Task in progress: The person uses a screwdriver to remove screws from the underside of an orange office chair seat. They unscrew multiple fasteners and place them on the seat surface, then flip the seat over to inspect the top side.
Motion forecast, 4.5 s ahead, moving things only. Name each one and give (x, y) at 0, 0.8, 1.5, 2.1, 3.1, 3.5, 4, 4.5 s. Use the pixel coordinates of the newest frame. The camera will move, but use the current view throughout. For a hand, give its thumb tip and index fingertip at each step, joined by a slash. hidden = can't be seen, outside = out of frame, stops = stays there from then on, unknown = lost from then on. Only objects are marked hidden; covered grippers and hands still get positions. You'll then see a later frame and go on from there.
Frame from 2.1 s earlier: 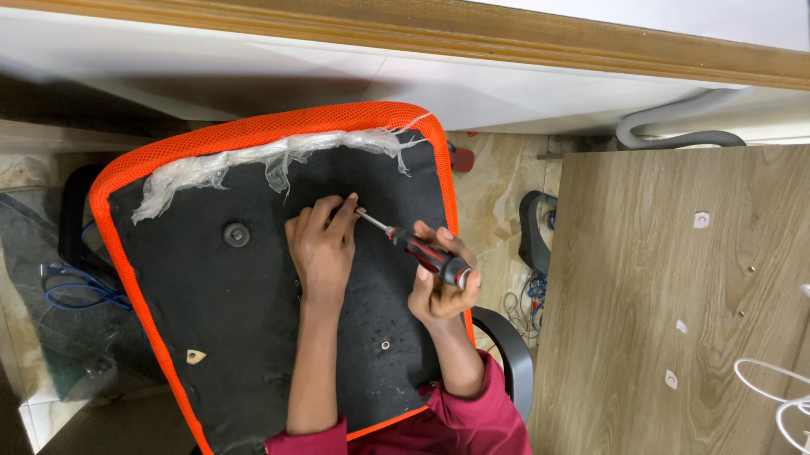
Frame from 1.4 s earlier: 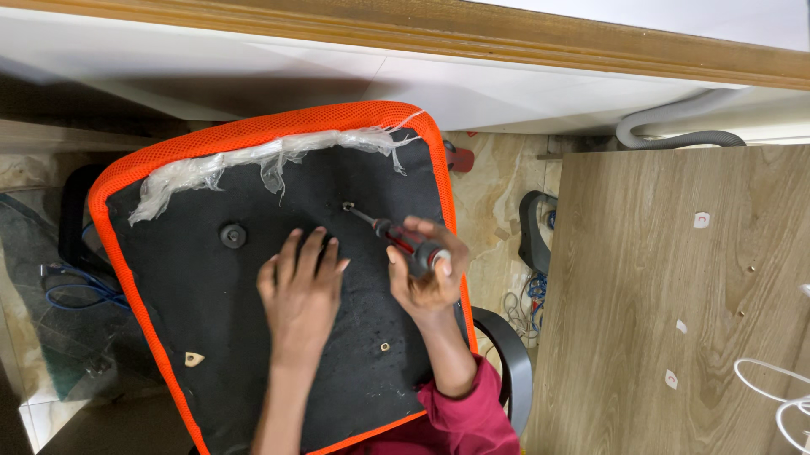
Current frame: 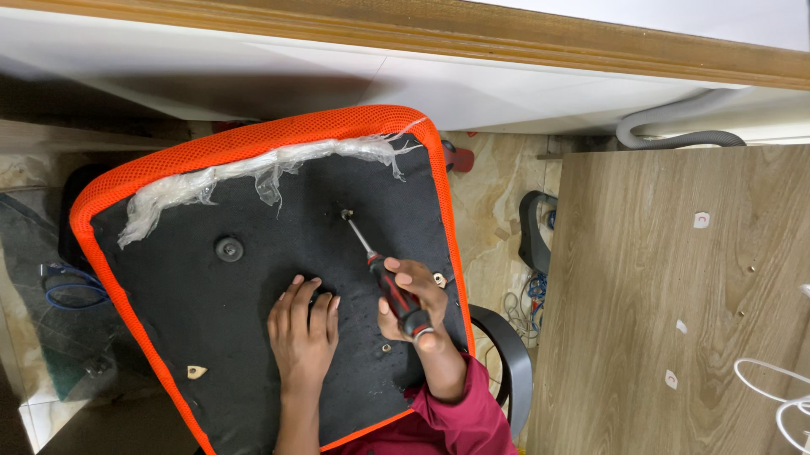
right hand: (382, 300)/(419, 326) (383, 290)/(422, 330) (377, 292)/(419, 320) (389, 290)/(431, 335) (388, 299)/(437, 329) (386, 302)/(436, 336) (386, 298)/(435, 334) (383, 294)/(428, 333)

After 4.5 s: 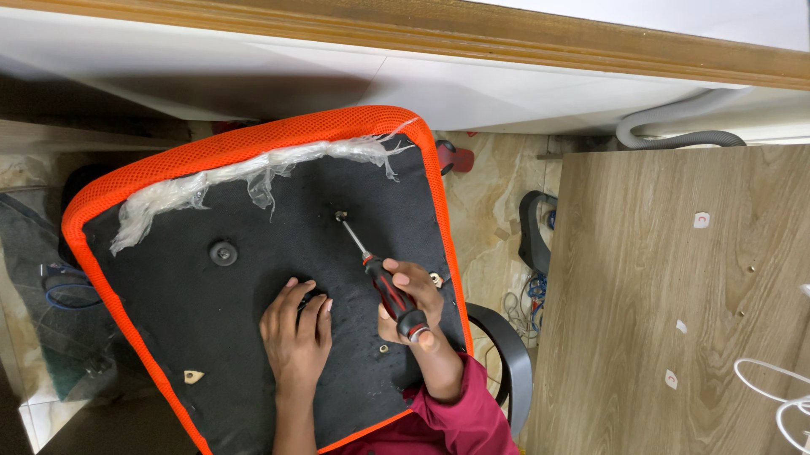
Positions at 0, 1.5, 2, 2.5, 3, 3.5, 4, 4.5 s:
red and black screwdriver: (385, 283) (373, 282) stops
bunch of black screws: (309, 298) (309, 298) (300, 296) (275, 238) (271, 271) (280, 245) stops
left hand: (327, 301)/(320, 298) (319, 301)/(311, 298) (319, 299)/(312, 295) (299, 234)/(288, 232) (233, 306)/(226, 291) (291, 258)/(288, 234) (290, 272)/(259, 270) (305, 286)/(293, 275)
right hand: (382, 295)/(427, 334) (368, 295)/(410, 334) (361, 289)/(404, 332) (372, 309)/(401, 319) (364, 281)/(405, 327) (365, 279)/(407, 324) (389, 324)/(377, 267) (384, 322)/(379, 272)

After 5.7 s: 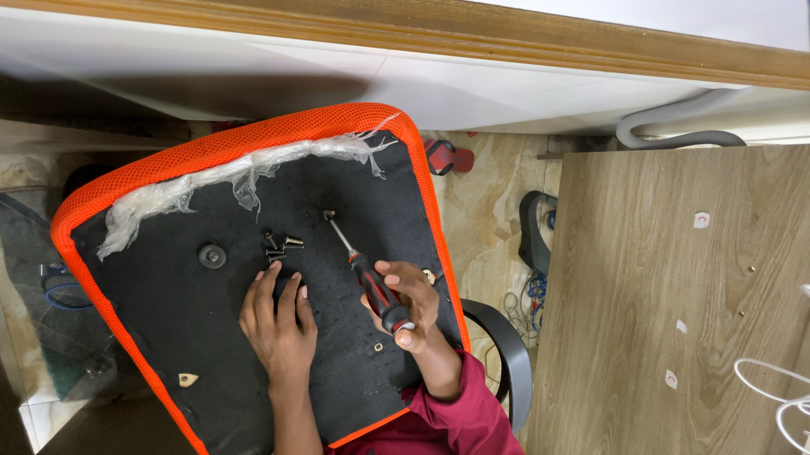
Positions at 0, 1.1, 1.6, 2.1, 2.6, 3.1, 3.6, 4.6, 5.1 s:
red and black screwdriver: (371, 279) (372, 278) (376, 277) (374, 278) (379, 281) (377, 285) (379, 287) (401, 262) (420, 271)
left hand: (302, 288)/(295, 278) (303, 288)/(295, 279) (303, 289)/(296, 278) (302, 288)/(295, 278) (305, 292)/(299, 281) (307, 294)/(301, 283) (310, 294)/(303, 283) (309, 284)/(300, 273) (343, 212)/(329, 207)
right hand: (373, 313)/(402, 331) (361, 294)/(402, 325) (375, 288)/(424, 328) (365, 293)/(393, 288) (371, 290)/(421, 332) (377, 287)/(421, 343) (375, 295)/(408, 335) (414, 273)/(473, 261) (436, 240)/(450, 215)

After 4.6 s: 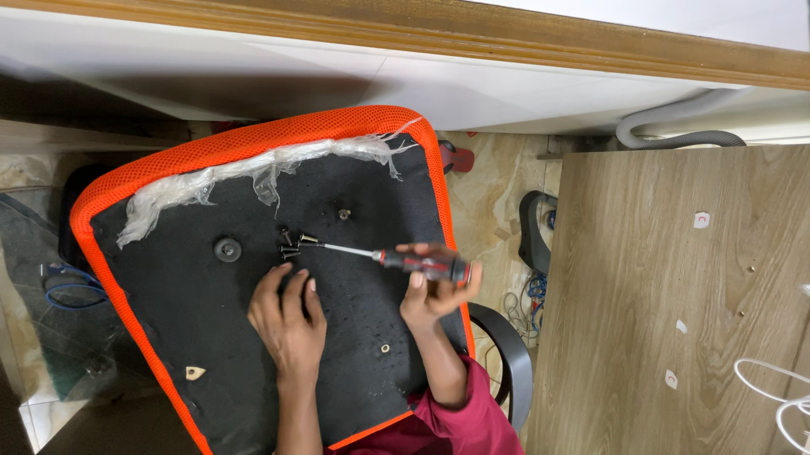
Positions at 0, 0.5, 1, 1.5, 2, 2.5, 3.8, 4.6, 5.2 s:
red and black screwdriver: (402, 260) (421, 270) (398, 262) (404, 258) (425, 264) (456, 263) (447, 276) (387, 265) (407, 264)
orange chair seat with black underside: (281, 283) (278, 279) (271, 278) (269, 275) (285, 266) (297, 278) (275, 271) (267, 272) (278, 272)
metal screw: (344, 214) (342, 208) (330, 208) (335, 205) (352, 207) (371, 208) (358, 204) (343, 202) (357, 201)
left hand: (310, 283)/(301, 272) (344, 210)/(330, 206) (325, 220)/(325, 203) (335, 209)/(326, 200) (363, 201)/(357, 188) (375, 215)/(366, 200) (354, 239)/(353, 215) (342, 248)/(341, 222) (351, 233)/(348, 202)
right hand: (416, 272)/(474, 260) (437, 239)/(451, 213) (402, 252)/(445, 218) (426, 245)/(457, 214) (453, 258)/(485, 229) (490, 260)/(515, 240) (464, 311)/(520, 313) (379, 288)/(423, 310) (407, 291)/(451, 309)

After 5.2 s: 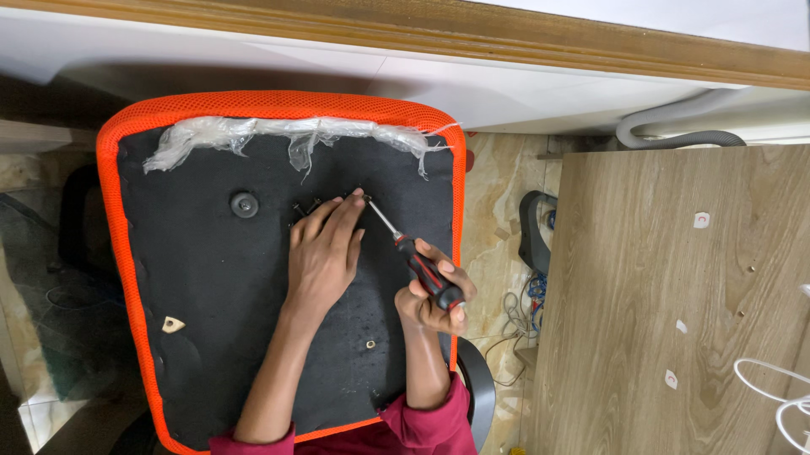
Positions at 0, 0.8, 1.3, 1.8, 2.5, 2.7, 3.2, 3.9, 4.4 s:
red and black screwdriver: (416, 262) (415, 273) (420, 285) (411, 299) (419, 297) (411, 298) (426, 292) (413, 304) (415, 301)
metal screw: (367, 198) (369, 205) (377, 212) (376, 219) stops
left hand: (361, 230)/(358, 199) (365, 236)/(362, 206) (353, 256)/(342, 235) (345, 281)/(344, 262) (349, 284)/(348, 266) (348, 282)/(347, 265) (350, 284)/(347, 266) (348, 294)/(346, 275) (348, 294)/(347, 276)
right hand: (415, 289)/(459, 307) (413, 300)/(459, 322) (412, 303)/(453, 334) (408, 311)/(449, 369) (416, 312)/(454, 354) (422, 324)/(455, 300) (429, 321)/(478, 349) (412, 318)/(448, 372) (414, 325)/(460, 372)

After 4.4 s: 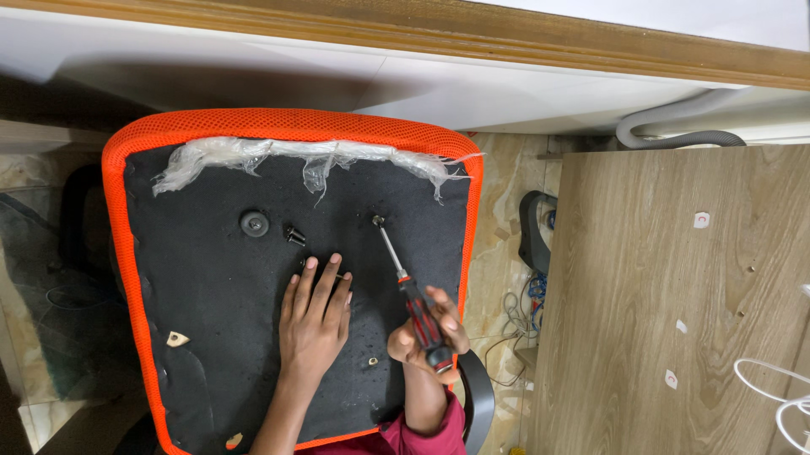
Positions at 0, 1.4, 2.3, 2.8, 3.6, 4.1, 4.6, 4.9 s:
red and black screwdriver: (415, 303) (432, 294) (439, 296) (433, 300) (418, 300) (398, 276) (390, 273) (390, 262)
metal screw: (378, 220) (380, 220) (386, 221) (386, 221) (381, 219) (369, 207) (358, 205) (360, 203)
left hand: (348, 295)/(346, 277) (351, 296)/(349, 278) (353, 297)/(352, 278) (354, 298)/(353, 278) (350, 297)/(349, 278) (341, 287)/(340, 266) (333, 287)/(330, 267) (334, 285)/(333, 266)
right hand: (414, 327)/(460, 375) (437, 323)/(477, 350) (442, 326)/(478, 357) (443, 328)/(477, 363) (421, 328)/(453, 371) (398, 293)/(418, 329) (383, 282)/(417, 320) (380, 275)/(414, 300)

